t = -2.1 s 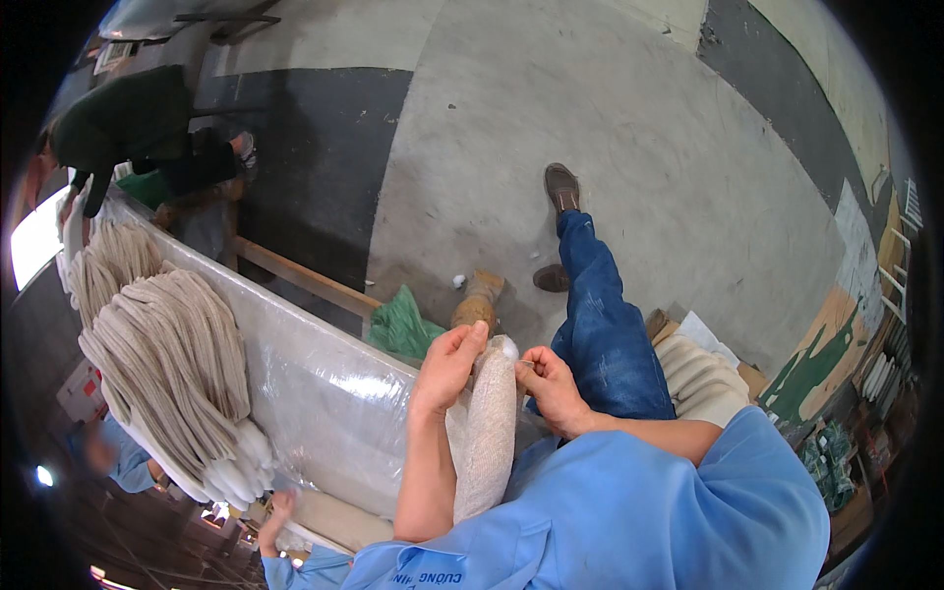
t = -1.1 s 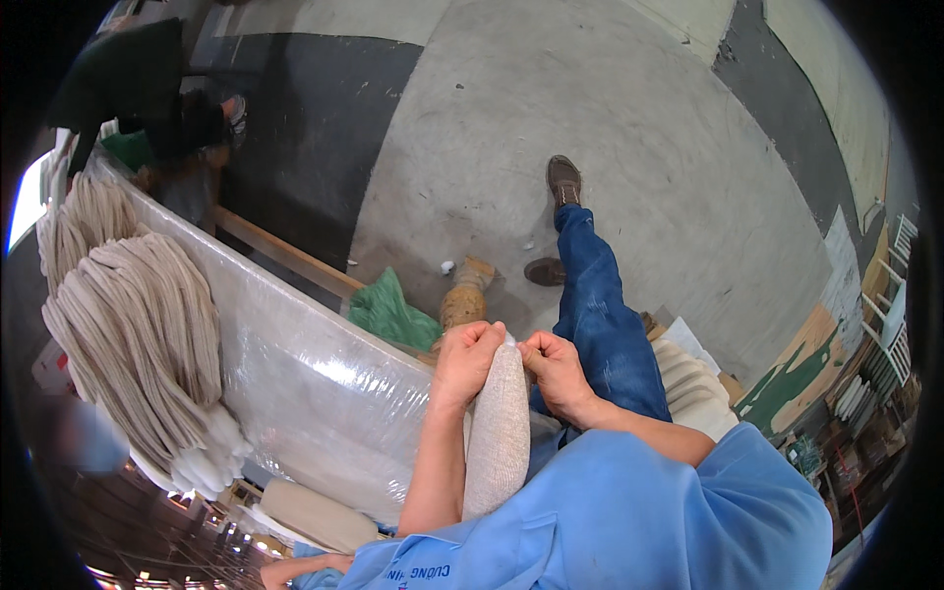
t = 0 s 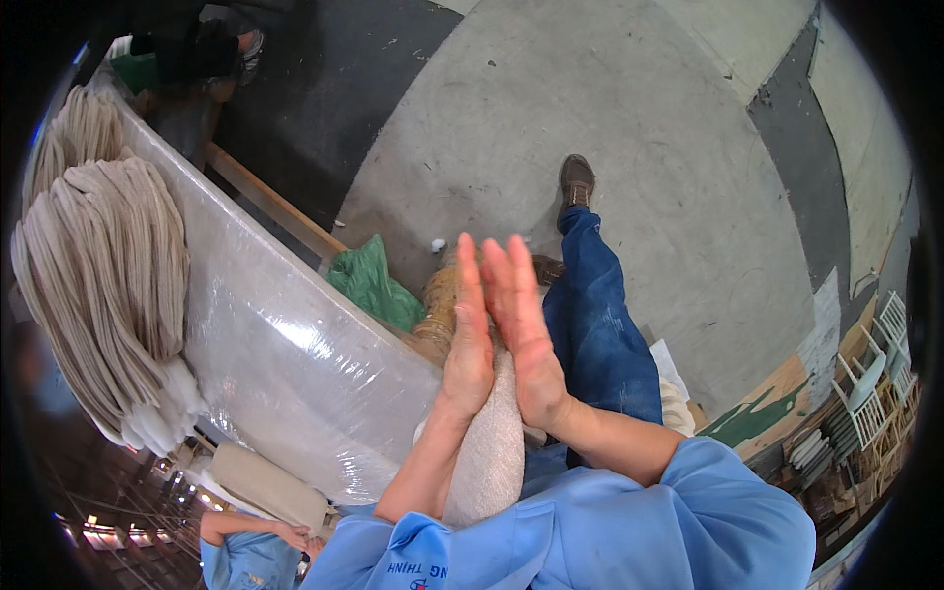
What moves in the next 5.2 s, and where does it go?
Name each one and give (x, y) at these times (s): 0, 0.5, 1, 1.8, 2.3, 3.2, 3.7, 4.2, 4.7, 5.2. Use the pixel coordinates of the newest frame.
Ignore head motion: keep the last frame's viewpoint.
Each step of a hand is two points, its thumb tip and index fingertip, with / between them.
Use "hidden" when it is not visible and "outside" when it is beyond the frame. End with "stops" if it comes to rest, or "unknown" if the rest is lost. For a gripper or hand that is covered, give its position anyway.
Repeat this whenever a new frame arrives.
beige fabric-covered padded chair back: (488, 450) (494, 451) (501, 455) (479, 448) (491, 421) (546, 423) (516, 408) (496, 404) (506, 415) (490, 422)
left hand: (453, 303)/(466, 245) (484, 353)/(474, 364) (506, 360)/(500, 388) (488, 352)/(480, 382) (541, 309)/(533, 342) (552, 314)/(552, 335) (437, 386)/(430, 385) (415, 410)/(421, 406) (406, 400)/(417, 403) (527, 458)/(511, 459)
right hand: (551, 347)/(516, 242) (496, 347)/(499, 350) (504, 358)/(511, 357) (486, 343)/(489, 349) (550, 323)/(531, 332) (549, 317)/(540, 325) (533, 281)/(528, 310) (385, 265)/(396, 235) (415, 393)/(418, 366) (433, 401)/(433, 373)

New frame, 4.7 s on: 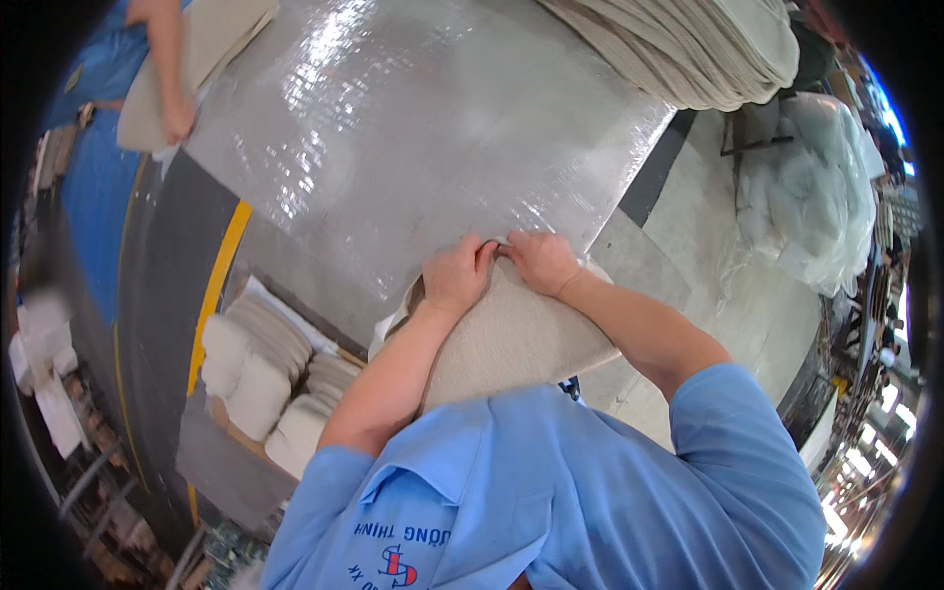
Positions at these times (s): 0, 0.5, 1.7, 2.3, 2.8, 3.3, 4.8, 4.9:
beige fabric-covered padded chair back: (509, 332) (462, 315) (514, 310) (509, 301) (501, 309) (509, 305) (500, 310) (496, 306)
left hand: (495, 244)/(478, 250) (403, 358)/(380, 341) (523, 275)/(509, 248) (515, 253)/(506, 235) (508, 259)/(496, 248) (525, 251)/(504, 253) (561, 261)/(528, 257) (556, 256)/(523, 253)
right hand: (500, 252)/(515, 250) (502, 270)/(510, 263) (525, 301)/(510, 283) (555, 305)/(546, 287) (555, 309)/(538, 285) (545, 292)/(532, 280) (538, 282)/(526, 279) (535, 279)/(523, 278)

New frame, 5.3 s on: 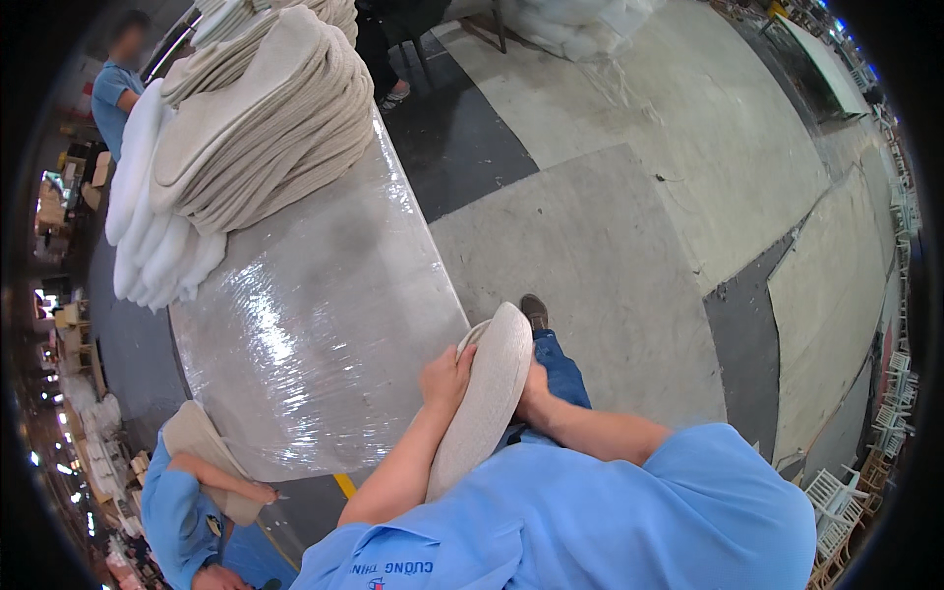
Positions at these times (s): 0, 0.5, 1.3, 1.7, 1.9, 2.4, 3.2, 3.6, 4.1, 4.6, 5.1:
beige fabric-covered padded chair back: (485, 398) (500, 393) (487, 390) (452, 393) (459, 388) (487, 355) (496, 358) (501, 365) (491, 356) (491, 343) (508, 338)
left hand: (475, 346)/(460, 361) (494, 312)/(477, 330) (482, 313)/(467, 328) (444, 350)/(446, 360) (433, 382)/(441, 394) (445, 346)/(444, 362) (451, 380)/(452, 395) (449, 390)/(450, 409) (449, 383)/(448, 396) (444, 366)/(447, 381) (454, 362)/(457, 376)
right hand: (524, 341)/(495, 355) (513, 318)/(502, 330) (513, 314)/(496, 334) (500, 352)/(486, 350) (512, 332)/(497, 330) (510, 327)/(506, 336) (509, 323)/(504, 323) (513, 328)/(507, 329) (506, 319)/(495, 321) (503, 325)/(488, 330) (512, 324)/(499, 330)

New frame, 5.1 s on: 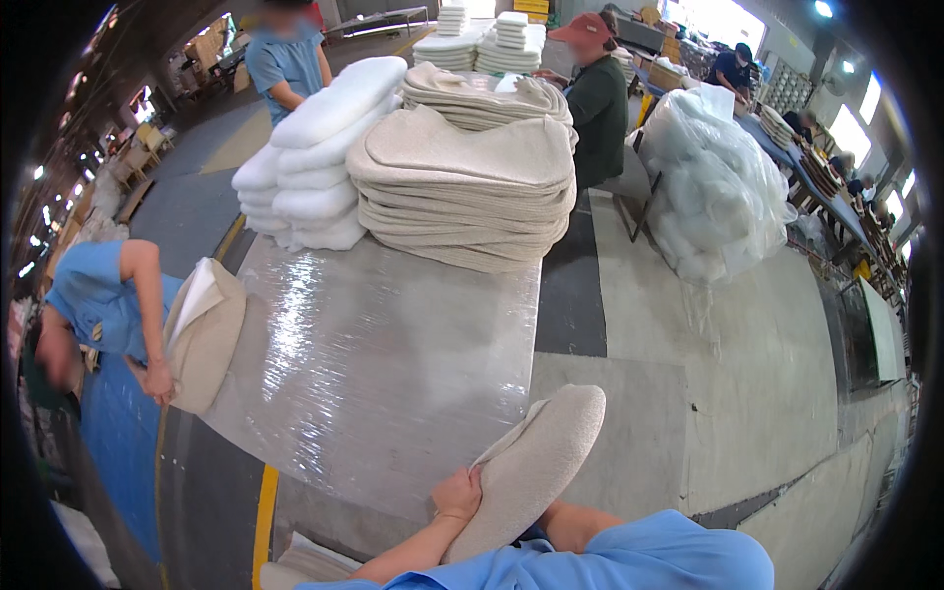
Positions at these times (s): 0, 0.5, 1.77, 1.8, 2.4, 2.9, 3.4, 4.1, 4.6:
beige fabric-covered padded chair back: (527, 472) (525, 474) (520, 484) (524, 486) (460, 499) (475, 504) (485, 504) (483, 500) (472, 494)
left hand: (478, 466)/(468, 478) (474, 481)/(461, 489) (446, 508)/(443, 496) (448, 518)/(446, 501) (353, 511)/(400, 514) (437, 475)/(420, 464) (425, 460)/(421, 460) (424, 477)/(410, 486) (393, 517)/(360, 492)
right hand: (534, 463)/(518, 462) (535, 461)/(520, 461) (590, 439)/(587, 426) (603, 432)/(602, 415) (497, 468)/(519, 477) (473, 457)/(468, 443) (445, 447)/(452, 444) (473, 432)/(476, 427) (523, 435)/(525, 384)

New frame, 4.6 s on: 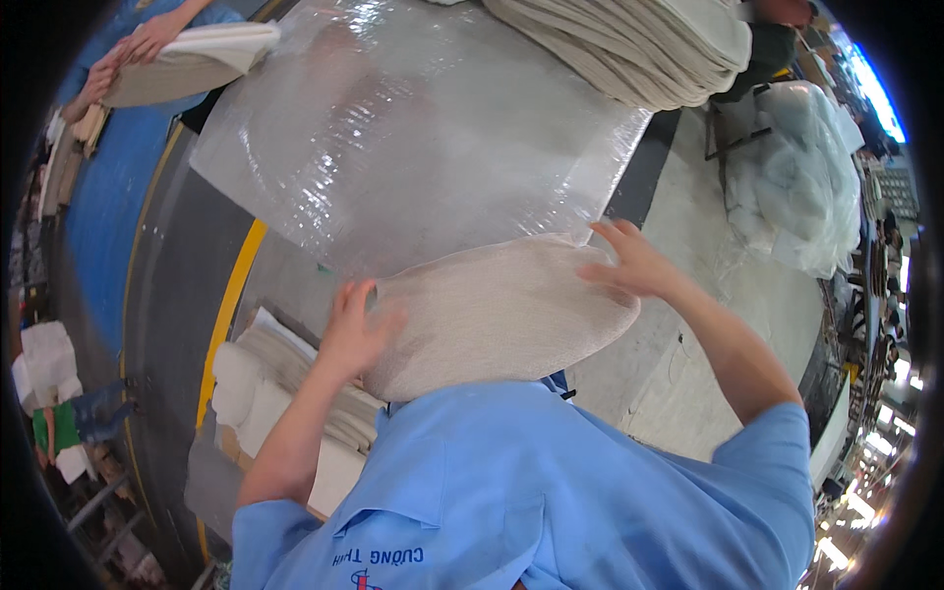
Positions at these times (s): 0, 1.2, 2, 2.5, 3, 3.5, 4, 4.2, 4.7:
beige fabric-covered padded chair back: (499, 317) (475, 235) (562, 356) (572, 379) (576, 375) (505, 289) (482, 269) (478, 258) (483, 254)
left hand: (396, 317)/(364, 277) (382, 320)/(338, 198) (614, 334)/(608, 259) (647, 271)/(619, 278) (625, 251)/(617, 271) (498, 378)/(497, 257) (445, 91)/(469, 99) (453, 118)/(480, 124) (446, 133)/(460, 123)
right hand: (582, 273)/(597, 221) (583, 190)/(558, 189) (631, 239)/(637, 228) (657, 265)/(649, 255) (658, 235)/(650, 233) (540, 270)/(541, 199) (450, 234)/(493, 214) (542, 160)/(532, 162) (479, 132)/(478, 126)

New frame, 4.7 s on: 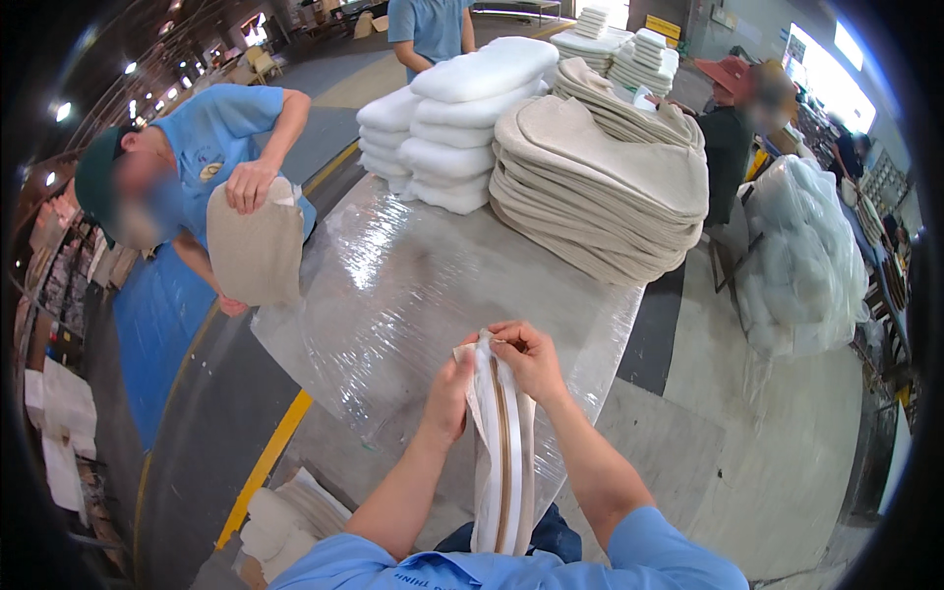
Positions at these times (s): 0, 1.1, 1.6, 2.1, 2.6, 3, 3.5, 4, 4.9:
beige fabric-covered padded chair back: (501, 442) (481, 403) (486, 399) (479, 404) (462, 431) (447, 444) (544, 446) (545, 446) (565, 419)
left hand: (467, 350)/(480, 336) (471, 370)/(475, 366) (488, 384)/(484, 376) (403, 373)/(458, 373) (460, 343)/(479, 348) (364, 335)/(372, 346) (461, 516)/(464, 497) (534, 393)/(542, 376) (590, 341)/(593, 342)
right hand: (494, 343)/(494, 338) (491, 364)/(497, 362) (500, 369)/(506, 369) (497, 372)/(501, 372) (463, 375)/(467, 369) (562, 441)/(542, 440) (657, 344)/(616, 342) (593, 372)/(605, 342) (592, 367)/(594, 357)

